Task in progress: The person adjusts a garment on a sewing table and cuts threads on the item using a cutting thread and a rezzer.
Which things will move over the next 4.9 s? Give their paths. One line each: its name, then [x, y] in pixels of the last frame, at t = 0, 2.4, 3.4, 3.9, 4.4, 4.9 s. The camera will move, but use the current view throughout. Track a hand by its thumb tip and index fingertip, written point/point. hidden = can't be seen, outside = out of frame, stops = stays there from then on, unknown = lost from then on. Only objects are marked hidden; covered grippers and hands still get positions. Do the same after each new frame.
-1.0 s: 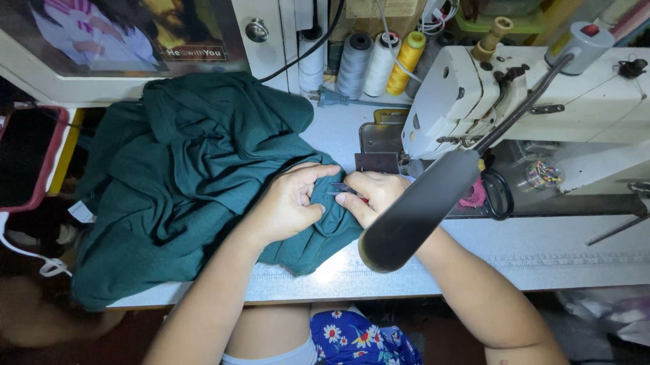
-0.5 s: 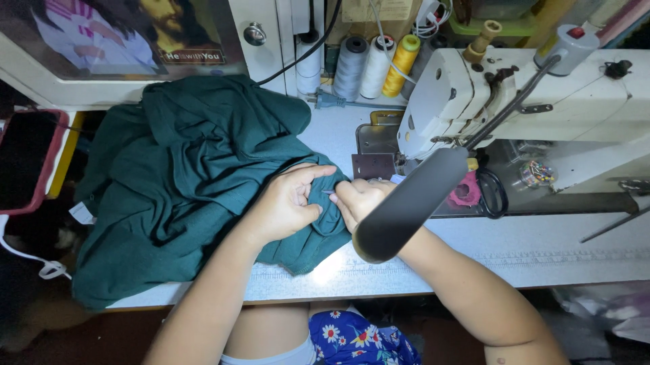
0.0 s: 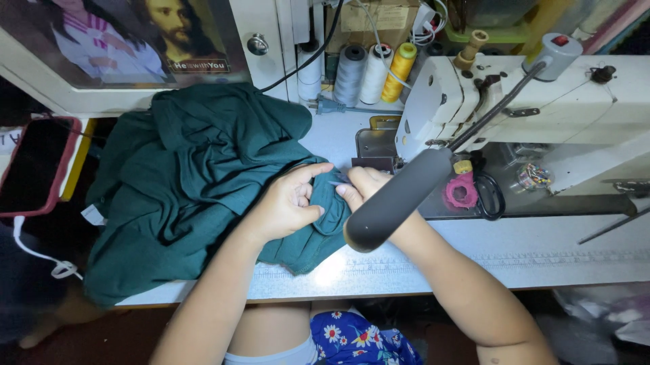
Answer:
red thread snips: [340, 186] [398, 276] stops
razor blade: hidden [414, 238] [414, 238] [414, 238] [414, 238] [443, 247]
left hand: [316, 213]/[328, 170] outside unknown
right hand: [337, 184]/[347, 181] [340, 307]/[340, 272] [259, 276]/[256, 242] [419, 200]/[409, 193] [449, 251]/[422, 236] [446, 284]/[452, 250]

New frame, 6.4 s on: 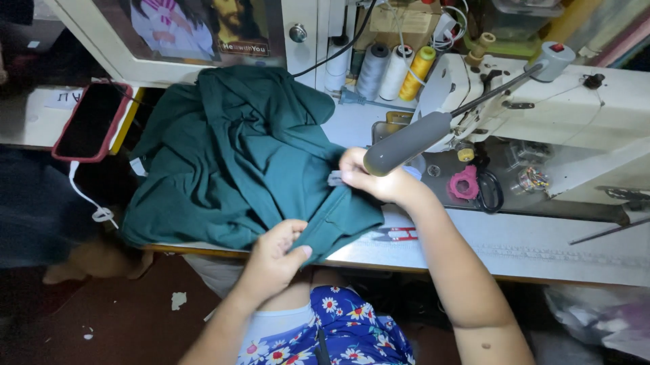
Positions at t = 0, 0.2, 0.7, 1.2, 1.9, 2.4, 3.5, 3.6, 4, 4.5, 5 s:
razor blade: [336, 178] [304, 178] [350, 214] [358, 171] [338, 185] stops
left hand: [305, 246]/[313, 227] [300, 238]/[302, 231] [316, 225]/[318, 223] [325, 178]/[322, 172] [317, 193]/[321, 192] [331, 196]/[330, 197] [331, 194]/[328, 196] [330, 194]/[329, 196] [326, 192]/[328, 199] [325, 193]/[327, 195] [323, 195]/[328, 185]
right hand: [340, 174]/[343, 175] [308, 172]/[312, 171] [354, 210]/[353, 213] [359, 174]/[359, 173] [335, 196]/[332, 189] [338, 196]/[335, 196] [338, 187]/[338, 192] stops

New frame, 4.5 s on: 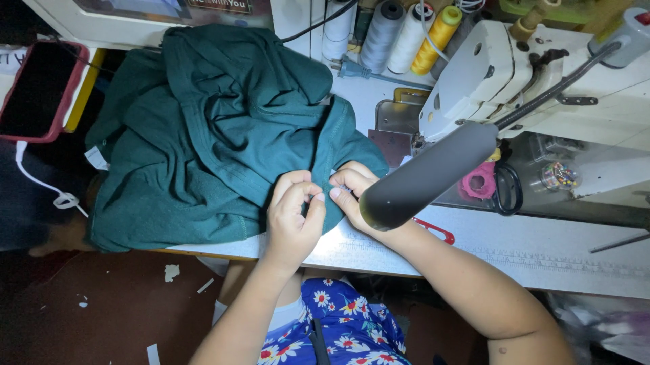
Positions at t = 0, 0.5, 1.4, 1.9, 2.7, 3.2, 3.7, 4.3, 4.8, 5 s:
razor blade: [334, 173] [333, 175] [332, 177] [332, 178] hidden hidden hidden [352, 166] [392, 135] [383, 156]
left hand: [316, 193]/[318, 196] [313, 195]/[319, 185] [322, 190]/[325, 188] [310, 189]/[316, 193] [317, 195]/[314, 198] [315, 195]/[317, 200] [309, 199]/[312, 206] [335, 178]/[334, 180] [335, 154]/[340, 157] [343, 156]/[350, 150]
right hand: [331, 184]/[331, 187] [332, 184]/[332, 192] [332, 187]/[334, 195] [328, 186]/[332, 196] [328, 190]/[328, 193] [326, 196]/[328, 197] [330, 187]/[337, 199] [343, 167]/[346, 171] [381, 149]/[383, 154] [371, 151]/[370, 155]

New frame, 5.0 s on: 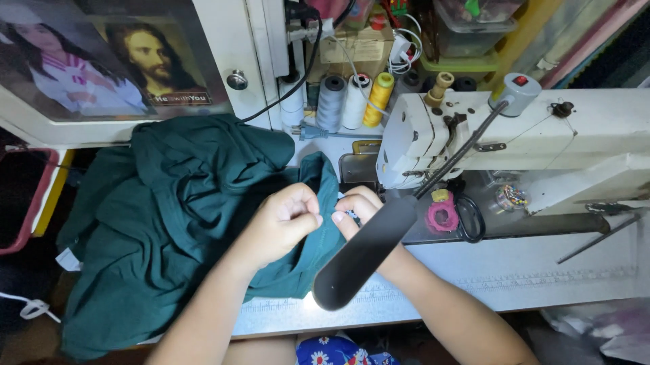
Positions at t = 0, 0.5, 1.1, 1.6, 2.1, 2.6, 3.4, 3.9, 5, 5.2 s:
razor blade: [348, 211] [352, 203] [341, 218] [345, 224] [351, 228] [345, 237] [338, 222] [342, 221] [346, 235] [342, 234]
left hand: [310, 219]/[315, 213] [309, 225]/[313, 198] [316, 229]/[324, 209] [314, 231]/[326, 211] [308, 224]/[313, 225] [316, 220]/[309, 219] [310, 220]/[313, 222] [313, 219]/[318, 224] [319, 227]/[321, 230] [319, 227]/[321, 231]
right hand: [337, 208]/[336, 212] [352, 208]/[352, 199] [343, 225]/[344, 211] [343, 227]/[343, 233] [349, 231]/[346, 232] [342, 238]/[348, 240] [342, 221]/[347, 231] [346, 223]/[347, 222] [349, 238]/[354, 248] [347, 237]/[346, 239]

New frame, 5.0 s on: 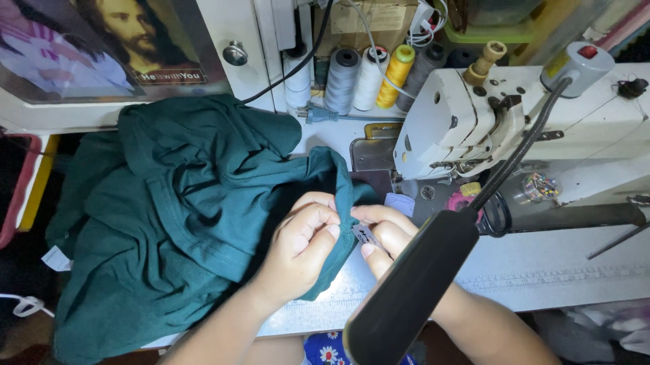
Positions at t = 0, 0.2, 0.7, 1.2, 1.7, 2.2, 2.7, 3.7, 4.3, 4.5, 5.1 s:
razor blade: [364, 235] [360, 235] [356, 234] [354, 234] [357, 214] [361, 206] [356, 228] [349, 228] stops
left hand: [333, 227]/[336, 230] [333, 227]/[335, 231] [333, 227]/[337, 230] [336, 226]/[338, 232] [330, 219]/[334, 223] [332, 232]/[328, 215] [331, 238]/[334, 226] [333, 245]/[341, 210] stops
right hand: [368, 240]/[372, 250] [366, 239]/[363, 239] [363, 239]/[364, 239] [361, 235]/[365, 244] [353, 214]/[359, 229] [359, 212]/[366, 231] [356, 232]/[369, 245] [349, 232]/[364, 248] [345, 226]/[356, 243] stops

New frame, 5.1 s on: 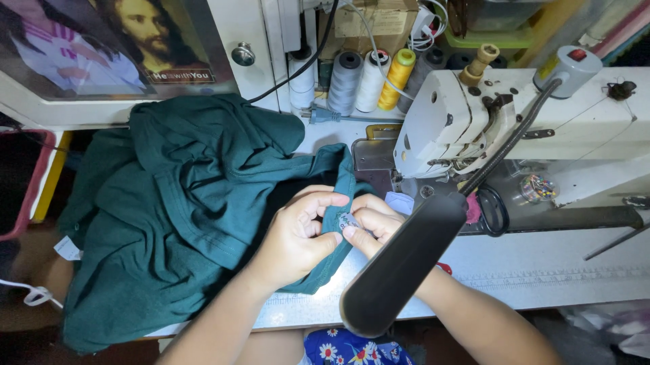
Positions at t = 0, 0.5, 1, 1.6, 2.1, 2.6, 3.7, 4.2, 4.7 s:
razor blade: [346, 221] [347, 225] [360, 212] [358, 223] [367, 213] [348, 211] [355, 213] [355, 212] [360, 208]
left hand: [334, 239]/[343, 201] [332, 241]/[342, 202] [325, 228]/[341, 193] [321, 225]/[334, 184] [321, 227]/[332, 185] [322, 231]/[340, 191] [328, 217]/[326, 209] [332, 224]/[326, 204] [321, 220]/[317, 204]
right hand: [345, 219]/[359, 240] [345, 223]/[362, 242] [358, 215]/[355, 236] [353, 225]/[340, 226] [363, 213]/[344, 214] [348, 220]/[352, 236] [357, 220]/[364, 239] [356, 218]/[363, 239] [358, 212]/[363, 234]

